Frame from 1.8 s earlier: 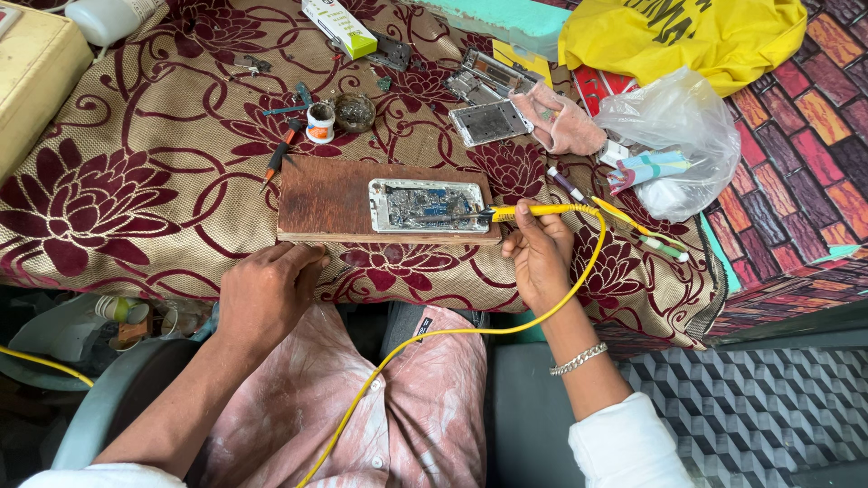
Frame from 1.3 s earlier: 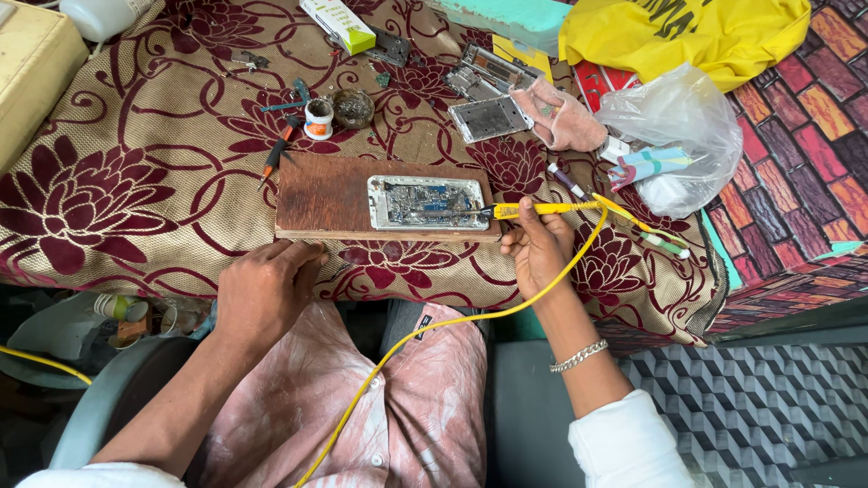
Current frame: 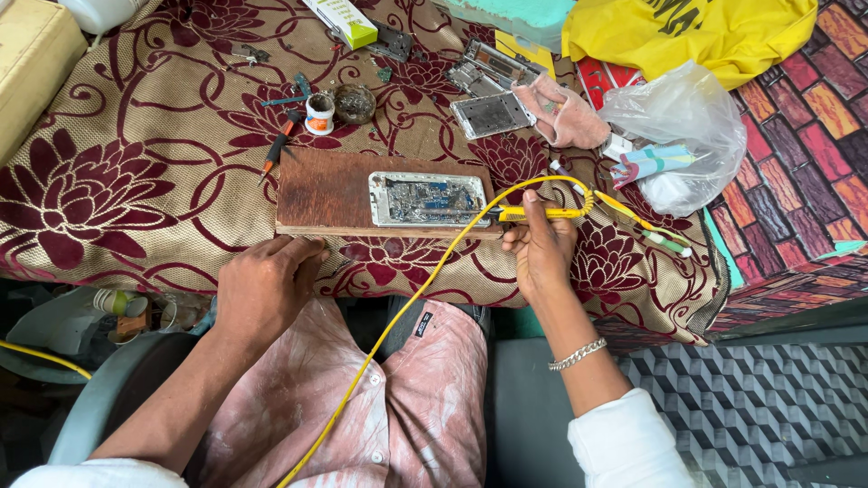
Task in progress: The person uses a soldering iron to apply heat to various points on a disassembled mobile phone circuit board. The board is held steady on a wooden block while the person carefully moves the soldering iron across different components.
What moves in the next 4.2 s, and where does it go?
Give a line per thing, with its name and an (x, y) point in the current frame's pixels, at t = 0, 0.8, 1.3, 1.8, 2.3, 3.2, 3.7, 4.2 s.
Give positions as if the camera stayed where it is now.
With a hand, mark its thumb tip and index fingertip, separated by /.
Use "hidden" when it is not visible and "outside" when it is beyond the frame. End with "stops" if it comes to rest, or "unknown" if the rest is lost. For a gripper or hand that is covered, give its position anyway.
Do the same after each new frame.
left hand: (320, 259)/(319, 248) (318, 258)/(319, 248) (320, 258)/(318, 247) (320, 258)/(319, 248) (318, 256)/(317, 247) (422, 359)/(431, 349) (435, 408)/(448, 401) (438, 396)/(443, 383)

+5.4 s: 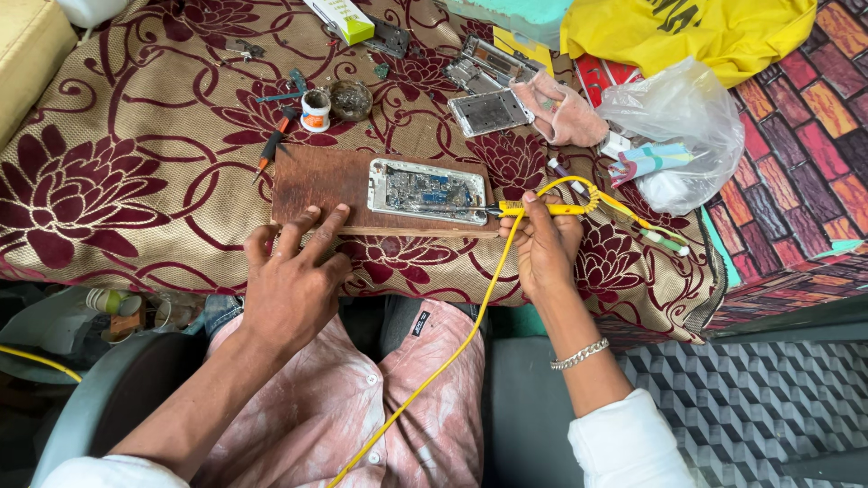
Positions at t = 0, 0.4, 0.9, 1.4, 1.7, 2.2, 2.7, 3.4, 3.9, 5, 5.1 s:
yellow soldering iron with cord: (517, 209) (523, 209) (533, 201) (528, 201) (527, 200) (528, 207) (531, 209) (532, 211) (532, 213) stops
left hand: (340, 284)/(340, 273) (337, 283)/(339, 275) (333, 286)/(339, 275) (334, 286)/(340, 277) (336, 286)/(341, 277) (376, 291)/(377, 286) (390, 290)/(392, 280) (380, 290)/(376, 282) stops
right hand: (529, 194)/(532, 200) (546, 198)/(544, 198) (559, 199)/(571, 182) (555, 198)/(563, 187) (553, 195)/(563, 190) (552, 197)/(557, 196) (561, 196)/(565, 196) (564, 197)/(573, 195) (557, 196)/(571, 196) (551, 195)/(565, 196) (551, 195)/(563, 197)

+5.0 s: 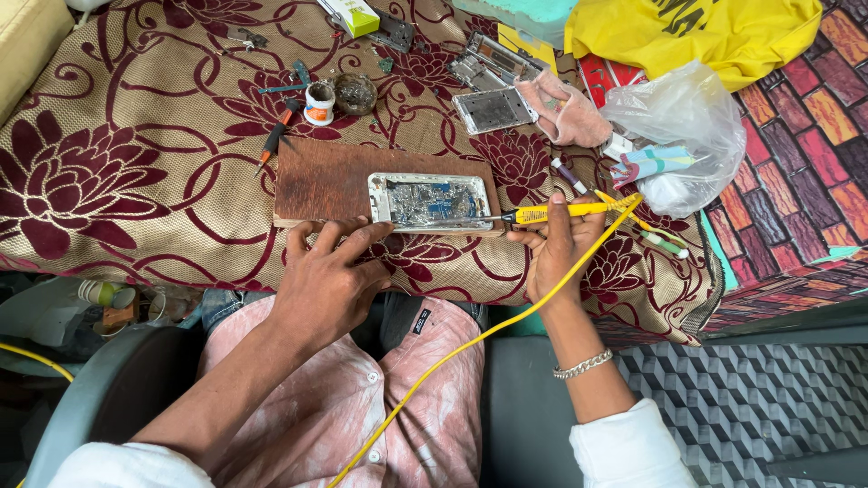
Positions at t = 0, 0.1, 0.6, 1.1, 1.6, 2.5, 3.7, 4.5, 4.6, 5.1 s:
yellow soldering iron with cord: (533, 214) (532, 214) (522, 214) (524, 212) (523, 212) (520, 214) (515, 216) stops
right hand: (559, 196)/(572, 197) (559, 196)/(570, 198) (546, 197)/(553, 200) (550, 197)/(556, 201) (547, 195)/(555, 198) (541, 195)/(550, 201) (530, 200)/(543, 207) (531, 200)/(539, 205) (532, 201)/(537, 204) (538, 199)/(537, 207)

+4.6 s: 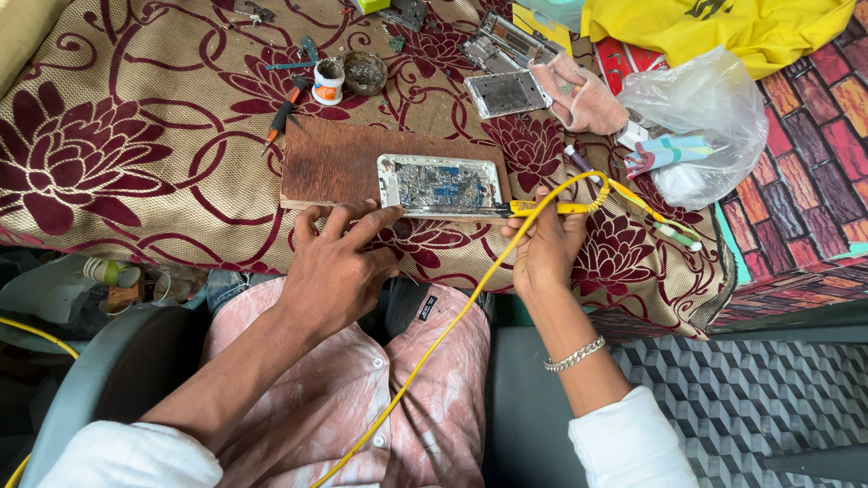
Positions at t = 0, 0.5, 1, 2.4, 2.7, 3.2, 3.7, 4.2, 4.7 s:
yellow soldering iron with cord: (529, 207) (529, 208) (529, 207) (528, 191) (523, 188) (533, 192) stops
left hand: (391, 277)/(393, 268) (389, 278)/(392, 267) (388, 278)/(391, 267) (468, 453)/(478, 442) (472, 448)/(474, 440) (403, 299)/(418, 278) (396, 268)/(396, 258) stops
right hand: (548, 191)/(552, 194) (555, 188)/(553, 197) (550, 203)/(547, 202) (535, 202)/(559, 184) (535, 199)/(550, 180) (569, 189)/(557, 182) (566, 188)/(556, 186) stops

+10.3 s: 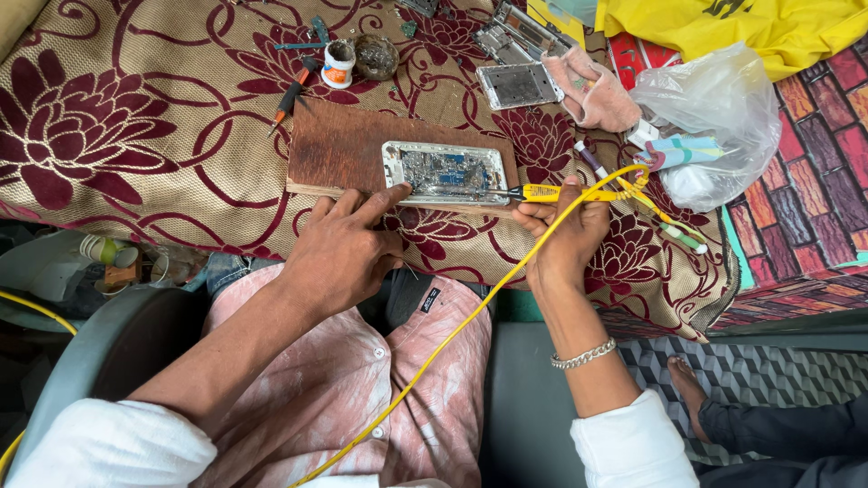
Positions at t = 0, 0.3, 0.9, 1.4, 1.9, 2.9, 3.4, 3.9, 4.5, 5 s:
yellow soldering iron with cord: (540, 192) (540, 195) (538, 198) (538, 197) (533, 195) (531, 192) (539, 191) (553, 186) (567, 183) (562, 177)
left hand: (393, 264)/(392, 262) (393, 264)/(392, 264) (396, 267)/(395, 259) (399, 268)/(395, 257) (443, 358)/(451, 352) (470, 383)/(477, 363) (386, 252)/(389, 243) (369, 251)/(377, 234) stops
right hand: (574, 179)/(568, 186) (572, 179)/(560, 189) (566, 180)/(551, 196) (564, 187)/(558, 191) (561, 185)/(555, 189) (559, 178)/(549, 191) (574, 182)/(556, 191) (602, 193)/(579, 182) (590, 186)/(582, 175) (591, 181)/(588, 169)

